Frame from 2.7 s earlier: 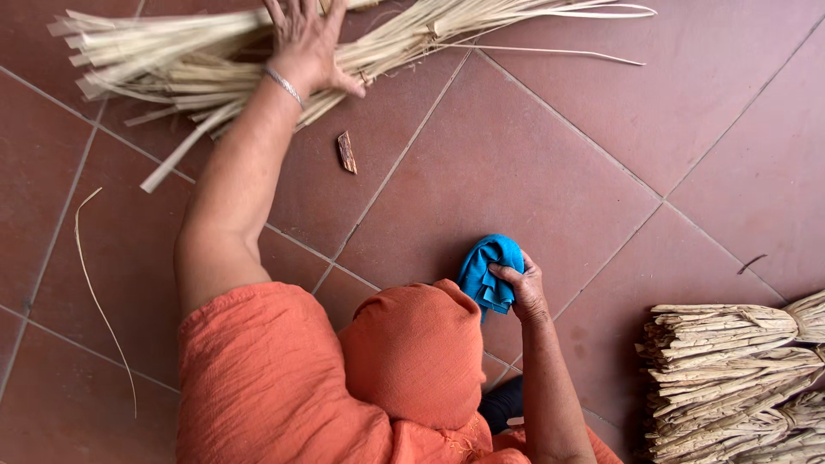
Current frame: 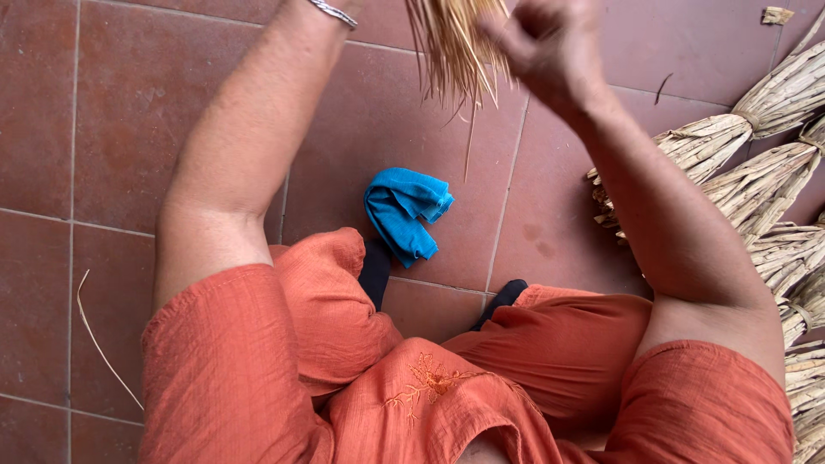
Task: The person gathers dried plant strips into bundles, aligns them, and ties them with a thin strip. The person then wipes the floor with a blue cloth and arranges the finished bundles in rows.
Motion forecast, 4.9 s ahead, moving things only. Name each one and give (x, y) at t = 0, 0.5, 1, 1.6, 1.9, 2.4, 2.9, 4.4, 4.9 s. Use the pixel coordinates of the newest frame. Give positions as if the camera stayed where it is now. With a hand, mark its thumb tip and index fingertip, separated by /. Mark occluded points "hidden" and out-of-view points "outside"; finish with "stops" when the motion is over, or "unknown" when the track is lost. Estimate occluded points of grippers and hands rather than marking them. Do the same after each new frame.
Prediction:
thick bundle of thin pale strips: hidden hidden hidden (377, 16) (385, 20) (392, 44) (390, 25) (428, 42) (370, 37)
small knotted bunch of thin strips: hidden hidden hidden hidden hidden hidden hidden (482, 6) (560, 13)
right hand: (491, 35)/(506, 54) (502, 71)/(494, 67) (495, 93)/(486, 88) (522, 97)/(510, 91) (488, 137)/(473, 120) (452, 122)/(443, 111) (453, 98)/(446, 97) (465, 18)/(471, 10) outside

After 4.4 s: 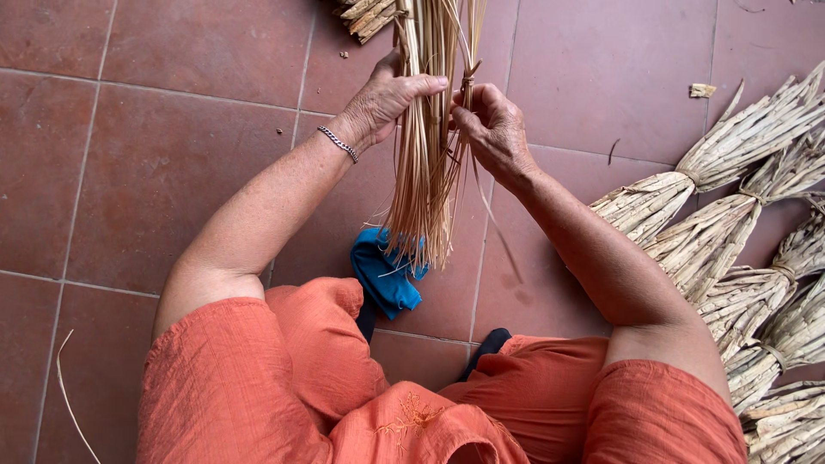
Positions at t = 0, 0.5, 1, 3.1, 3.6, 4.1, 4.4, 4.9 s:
thick bundle of thin pale strips: (423, 122) (374, 117) (247, 89) (580, 179) stops
small knotted bunch of thin strips: (467, 97) (530, 101) (615, 148) (593, 151) (544, 142) (532, 135) (515, 142) (518, 147)
left hand: (446, 86)/(442, 60) (377, 44)/(360, 36) (213, 19)/outside (542, 185)/(543, 174) (497, 160)/(495, 163) (488, 158)/(491, 160) (484, 155)/(488, 158) (504, 164)/(490, 162)
right hand: (453, 106)/(458, 99) (527, 83)/(526, 86) (636, 108)/(637, 107) unknown

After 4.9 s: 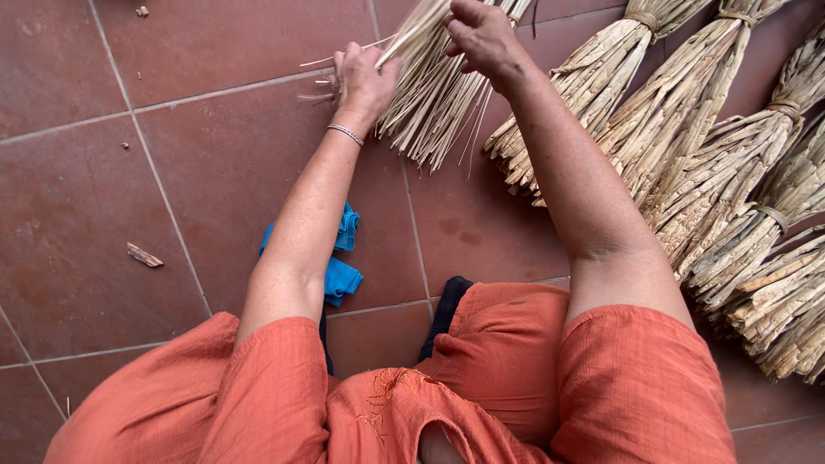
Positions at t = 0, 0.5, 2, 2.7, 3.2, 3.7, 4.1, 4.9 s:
blue cloth: (335, 258) (335, 258) (333, 253) (286, 121) (272, 209) outside outside outside
thick bundle of thin pale strips: (432, 90) (392, 54) outside stops
small knotted bunch of thin strips: (406, 36) hidden hidden outside stops
slim tied bundle of thin pale strips: hidden (462, 93) hidden outside stops
left hand: (406, 62)/(390, 64) (363, 40)/(364, 56) (317, 243)/(316, 222) (274, 97)/(286, 100) (248, 225)/(272, 215) outside outside outside
right hand: (448, 19)/(439, 10) (492, 58)/(475, 41) unknown

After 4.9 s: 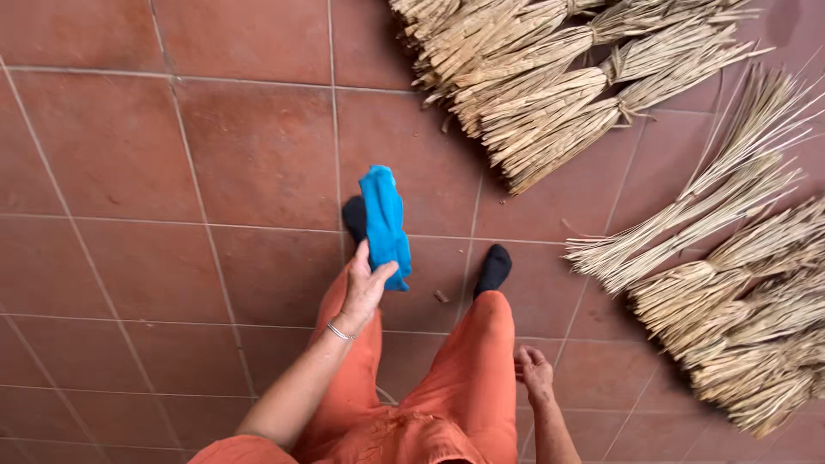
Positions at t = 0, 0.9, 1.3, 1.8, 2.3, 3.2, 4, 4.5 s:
blue cloth: (384, 226) (360, 73) (353, 106) (376, 163) (380, 174) stops
pair of dried stalk bundles: (580, 113) (580, 113) (580, 113) (580, 113) (502, 178) (539, 191) (532, 204) (533, 205)
left hand: (393, 263)/(385, 236) (350, 125)/(343, 98) (336, 150)/(337, 129) (329, 171)/(347, 159) (369, 131)/(377, 128) (397, 113)/(406, 109) (396, 105)/(402, 102) (427, 90)/(431, 87)
right hand: (516, 339)/(514, 338) (413, 265)/(420, 262) (383, 233)/(394, 232) (447, 154)/(489, 165) (478, 186)/(525, 189) (528, 210)/(553, 217) (531, 230)/(530, 212) (552, 233)/(563, 234)

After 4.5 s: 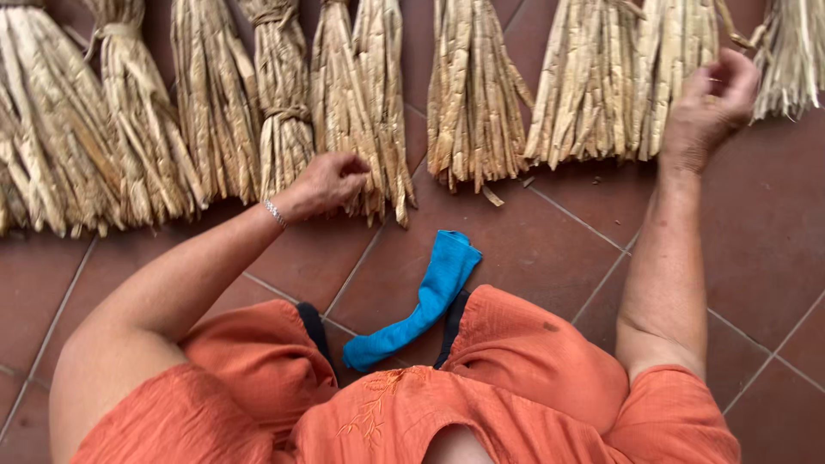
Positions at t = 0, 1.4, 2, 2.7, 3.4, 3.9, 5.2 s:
narrow dried stalk bundle: (380, 97) (378, 109) (401, 89) (351, 84) (549, 87) (546, 85) (527, 42)
narrow dried stalk bundle: (335, 97) (335, 97) (335, 97) (335, 97) (335, 97) (322, 99) (402, 82)
left hand: (360, 179)/(361, 171) (396, 172)/(354, 108) (404, 158)/(371, 76) (350, 109)/(303, 18) (367, 125)/(369, 93) (340, 128)/(297, 89) (353, 126)/(339, 97)
right hand: (692, 81)/(710, 59) (485, 143)/(514, 103) (472, 153)/(488, 89) (538, 130)/(542, 113) (539, 109)/(546, 86) (547, 119)/(557, 103) (422, 144)/(430, 122)

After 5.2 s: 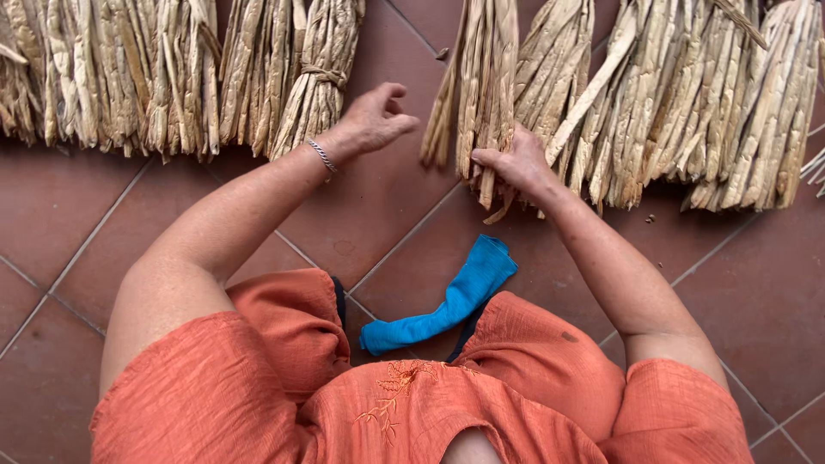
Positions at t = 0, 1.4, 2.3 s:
narrow dried stalk bundle: (480, 90) (515, 76) (515, 76)
double-tied dried stalk bundle: (320, 75) (335, 71) (372, 114)
left hand: (412, 120)/(403, 87) (345, 142)/(298, 74) (341, 181)/(363, 151)
right hand: (476, 153)/(488, 131) (551, 136)/(594, 96) (444, 140)/(429, 134)

